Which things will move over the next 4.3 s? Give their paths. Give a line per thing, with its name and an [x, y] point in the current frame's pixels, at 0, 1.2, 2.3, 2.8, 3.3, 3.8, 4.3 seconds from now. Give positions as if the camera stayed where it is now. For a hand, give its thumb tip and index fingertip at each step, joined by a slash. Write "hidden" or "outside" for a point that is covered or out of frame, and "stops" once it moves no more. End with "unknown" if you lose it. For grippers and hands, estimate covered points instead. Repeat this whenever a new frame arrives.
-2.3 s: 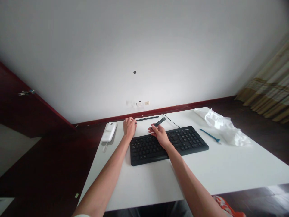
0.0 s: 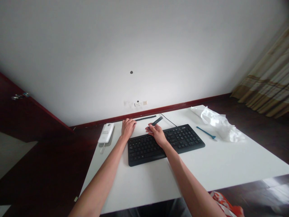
flat black cleaning brush: [156, 122] [156, 122] [156, 122] [156, 122] [154, 122] [148, 125] [146, 126]
left hand: [135, 125]/[137, 124] [134, 125]/[135, 124] [133, 124]/[134, 122] [133, 123]/[133, 122] [140, 142]/[140, 139] [141, 147]/[142, 140] [140, 149]/[142, 141]
right hand: [150, 125]/[149, 125] [150, 124]/[149, 125] [150, 124]/[149, 125] [150, 124]/[149, 125] [148, 126]/[148, 126] [143, 132]/[143, 131] [143, 133]/[142, 133]

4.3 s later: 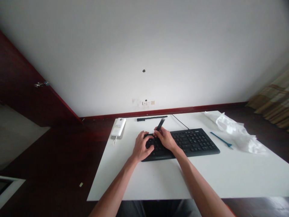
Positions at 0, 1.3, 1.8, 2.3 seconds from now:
flat black cleaning brush: [160, 125] [160, 128] [162, 126] [172, 122]
right hand: [156, 131]/[155, 131] [156, 134]/[155, 136] [158, 131]/[157, 131] [165, 124]/[165, 124]

